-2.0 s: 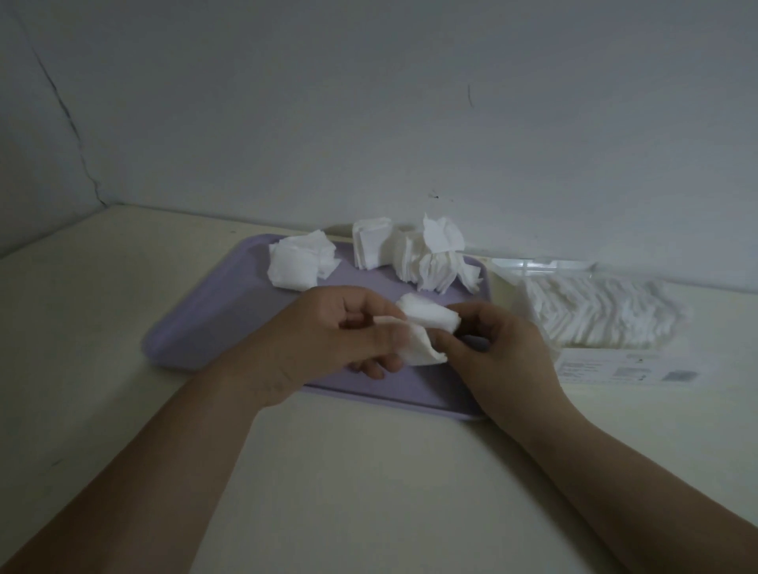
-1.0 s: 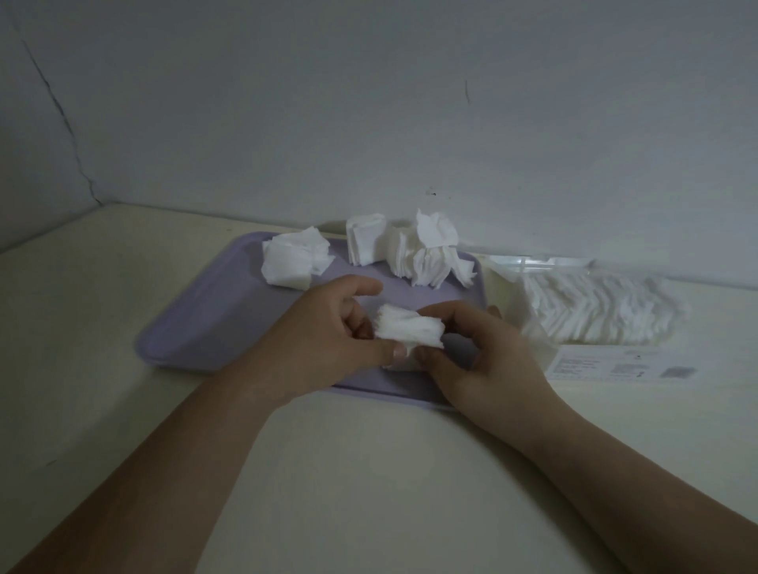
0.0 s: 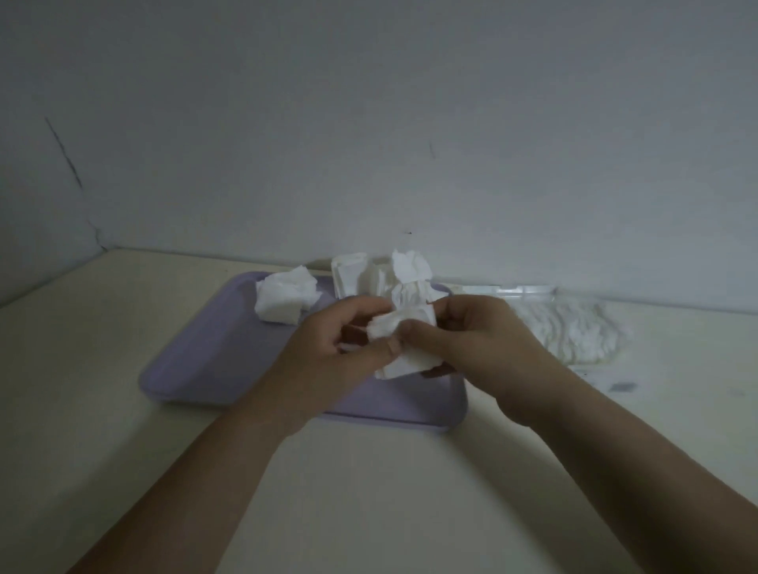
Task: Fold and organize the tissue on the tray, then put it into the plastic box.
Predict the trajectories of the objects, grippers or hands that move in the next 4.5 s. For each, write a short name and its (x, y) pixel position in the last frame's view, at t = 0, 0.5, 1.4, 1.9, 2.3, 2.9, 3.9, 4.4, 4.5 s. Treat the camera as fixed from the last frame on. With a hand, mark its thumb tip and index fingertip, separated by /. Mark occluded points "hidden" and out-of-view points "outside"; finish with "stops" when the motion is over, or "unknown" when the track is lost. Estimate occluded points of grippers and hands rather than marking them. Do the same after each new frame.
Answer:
white folded tissue stack: (403, 342) (528, 288) hidden hidden hidden hidden hidden hidden hidden
loose white tissue pile: (287, 295) (287, 295) (287, 295) (287, 295) (287, 295) (307, 293) (301, 303) (297, 310) (297, 310)
white square tissue bundle: (411, 267) (411, 267) (411, 267) (411, 267) (411, 267) hidden (344, 352) (367, 349) (364, 351)
fanned white tissue pile: (387, 284) (387, 284) (387, 284) (387, 284) (387, 284) (369, 277) (362, 306) stops
left hand: (402, 346)/(399, 313) (553, 320)/(528, 291) (515, 352)/(505, 340) (508, 352)/(504, 337) (401, 321)/(411, 322) (309, 309)/(312, 299) (332, 376)/(338, 331) (353, 365)/(349, 350) (350, 368)/(351, 349)
right hand: (406, 328)/(408, 330) (517, 286)/(533, 300) (507, 350)/(526, 346) (514, 337)/(544, 356) (465, 288)/(476, 301) (348, 304)/(361, 260) (333, 378)/(331, 329) (374, 361)/(364, 314) (374, 364)/(353, 319)

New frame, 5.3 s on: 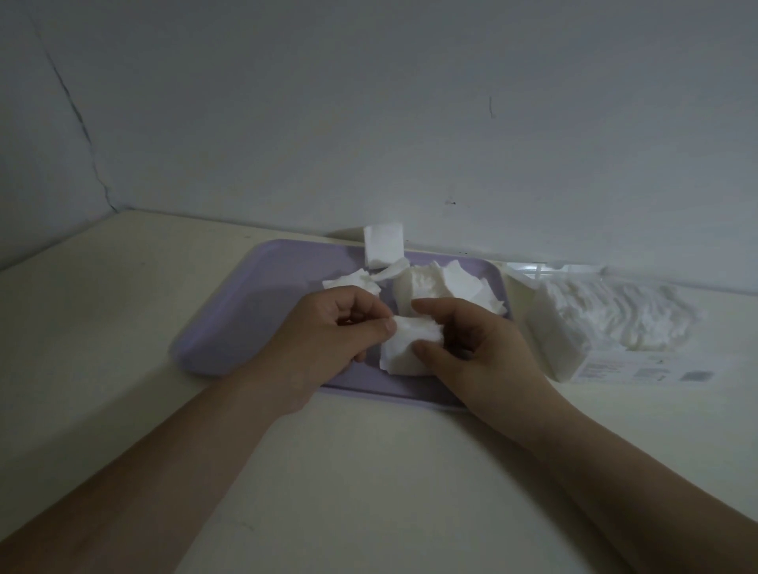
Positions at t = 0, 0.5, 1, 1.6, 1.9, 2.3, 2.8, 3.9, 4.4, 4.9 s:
white square tissue bundle: (410, 346) (422, 334) (421, 330) (426, 334) (416, 331) (415, 322) (405, 323) (416, 330) (420, 330) (423, 326)
left hand: (389, 325)/(388, 323) (400, 341)/(386, 328) (390, 315)/(383, 324) (388, 318)/(398, 325) (381, 313)/(389, 329) (378, 309)/(389, 321) (373, 317)/(386, 315) (401, 329)/(383, 316) (406, 333)/(403, 314) (401, 328)/(396, 326)
right hand: (422, 348)/(418, 309) (422, 332)/(423, 307) (429, 330)/(425, 303) (435, 331)/(433, 314) (427, 338)/(434, 316) (427, 329)/(435, 312) (418, 336)/(434, 331) (439, 324)/(412, 317) (430, 332)/(413, 319) (442, 316)/(418, 317)

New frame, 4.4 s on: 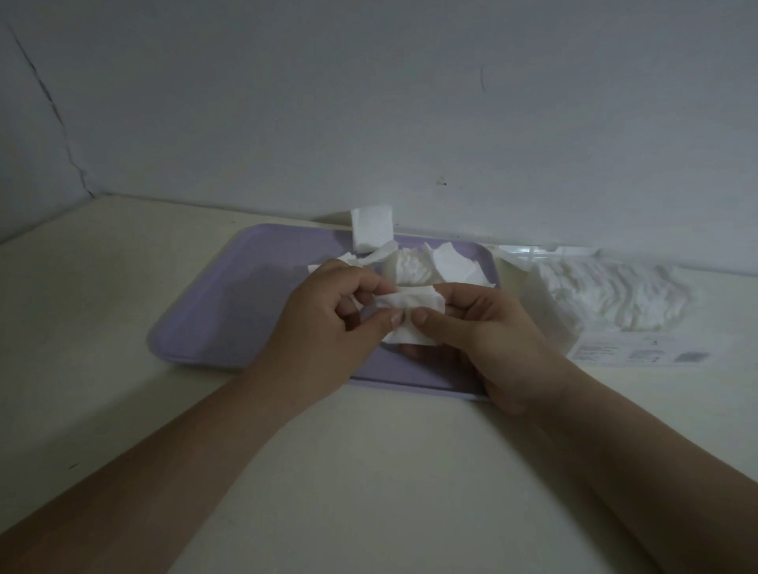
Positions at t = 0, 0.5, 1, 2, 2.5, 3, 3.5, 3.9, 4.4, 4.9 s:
loose white tissue pile: (338, 262) (338, 262) (338, 262) (338, 262) (338, 262) (338, 262) (344, 283) (356, 315) (353, 316) (390, 323)
white square tissue bundle: (409, 315) (413, 310) (414, 313) (411, 316) (419, 303) (401, 318) (417, 310) (425, 301) (424, 300) (417, 291)
left hand: (393, 317)/(390, 296) (388, 312)/(382, 310) (400, 317)/(392, 314) (398, 313)/(380, 311) (338, 270)/(337, 256) (364, 303)/(387, 293) (328, 296)/(338, 272) (342, 302)/(341, 293) (354, 318)/(352, 265) (377, 338)/(387, 304)
right hand: (418, 315)/(400, 303) (431, 299)/(406, 300) (435, 294)/(411, 300) (433, 291)/(399, 292) (427, 303)/(416, 297) (415, 319)/(419, 301) (424, 309)/(417, 294) (434, 302)/(429, 291) (434, 305)/(432, 293) (421, 313)/(412, 294)

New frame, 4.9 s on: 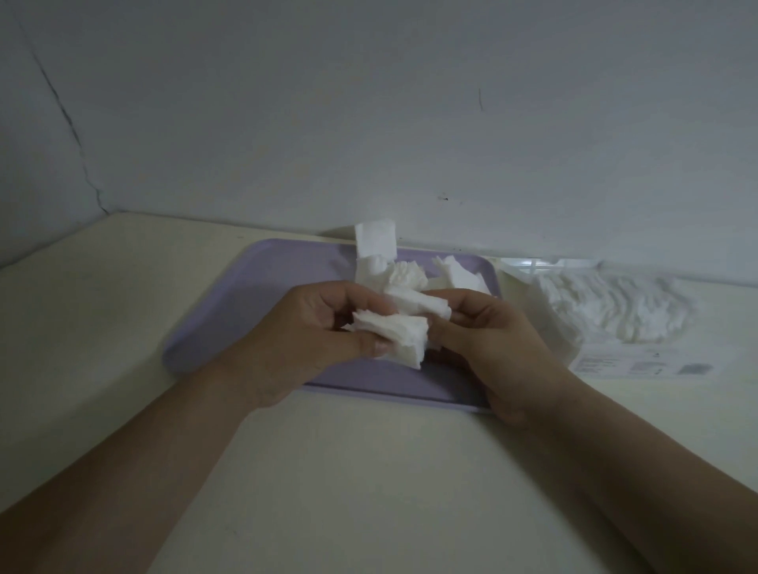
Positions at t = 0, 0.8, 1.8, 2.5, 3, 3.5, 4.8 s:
loose white tissue pile: (393, 336) (403, 330) (408, 332) (410, 334) (406, 335) (538, 272) hidden
white square tissue bundle: (419, 304) (413, 323) (413, 329) (410, 332) (406, 333) (529, 273) hidden
left hand: (380, 351)/(390, 317) (404, 332)/(377, 310) (391, 320)/(382, 315) (400, 359)/(389, 328) (416, 361)/(396, 338) (517, 288)/(523, 270) (572, 304)/(569, 309)
right hand: (424, 326)/(415, 307) (415, 325)/(408, 313) (407, 340)/(407, 304) (420, 352)/(418, 291) (430, 368)/(409, 287) (535, 284)/(517, 272) (645, 303)/(659, 306)

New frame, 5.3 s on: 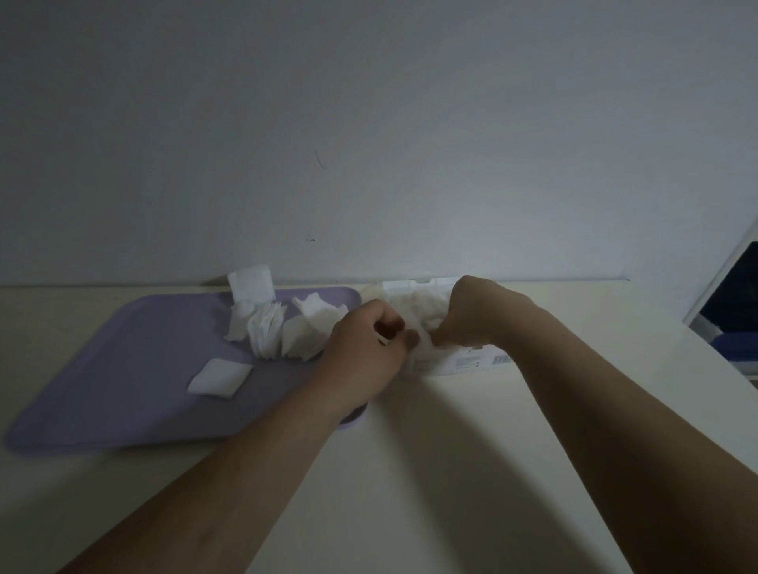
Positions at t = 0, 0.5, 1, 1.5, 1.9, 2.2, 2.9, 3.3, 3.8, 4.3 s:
thick white tissue stack: (251, 285) (251, 285) (251, 285) (255, 285) (211, 268) (251, 312) (294, 381) (295, 379) (294, 371) (292, 379)
small white folded tissue: hidden hidden hidden (314, 319) (311, 329) (338, 275) (311, 343) (300, 357) (296, 369) (295, 378)
left hand: (415, 329)/(402, 330) (386, 325)/(391, 333) (205, 315)/(218, 306) (255, 297)/(244, 260) (217, 278)/(211, 262) (250, 326)/(262, 303) (285, 394)/(291, 359) (290, 393)/(283, 367) (288, 391)/(283, 361) (285, 393)/(292, 380)
right hand: (440, 334)/(456, 328) (416, 282)/(435, 307) (281, 348)/(295, 302) (310, 332)/(308, 296) (311, 341)/(310, 330) (346, 289)/(340, 286) (317, 359)/(308, 347) (322, 382)/(296, 357) (321, 387)/(300, 331) (308, 405)/(287, 348)

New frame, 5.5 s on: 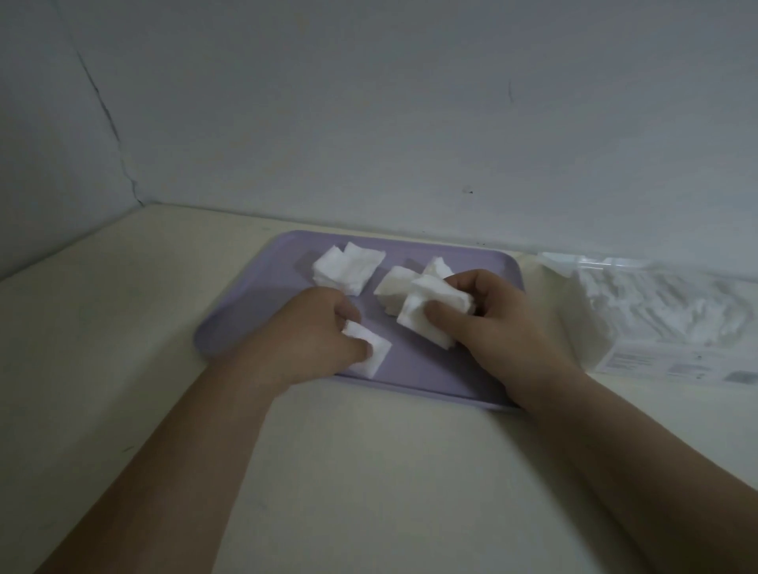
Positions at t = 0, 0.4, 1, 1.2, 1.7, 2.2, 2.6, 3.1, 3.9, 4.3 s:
thick white tissue stack: (434, 309) (436, 292) (417, 314) (418, 315) (419, 314) (506, 265) (519, 261) (447, 282) (422, 301) (421, 301)
crumpled white tissue bunch: (437, 270) (437, 270) (437, 270) (437, 270) (437, 270) (469, 282) (476, 249) (425, 319) (415, 319) (414, 314)
thin white tissue square: (367, 349) (440, 328) (423, 323) (427, 320) (434, 318) (546, 263) (570, 256) (464, 281) (432, 303) (431, 303)
small white folded tissue: (434, 309) (436, 292) (417, 314) (418, 315) (419, 314) (506, 265) (519, 261) (447, 282) (422, 301) (421, 301)
left hand: (369, 345)/(358, 326) (422, 331)/(422, 316) (410, 317)/(396, 306) (413, 323)/(397, 287) (413, 325)/(413, 309) (436, 275)/(428, 247) (459, 268)/(452, 242) (406, 323)/(408, 298) (403, 309)/(400, 303) (399, 303)/(386, 295)
right hand: (430, 307)/(441, 298) (426, 320)/(433, 291) (419, 321)/(418, 289) (425, 334)/(418, 296) (432, 329)/(424, 288) (499, 288)/(516, 255) (504, 277)/(527, 249) (442, 305)/(450, 277) (434, 305)/(428, 281) (434, 298)/(429, 281)

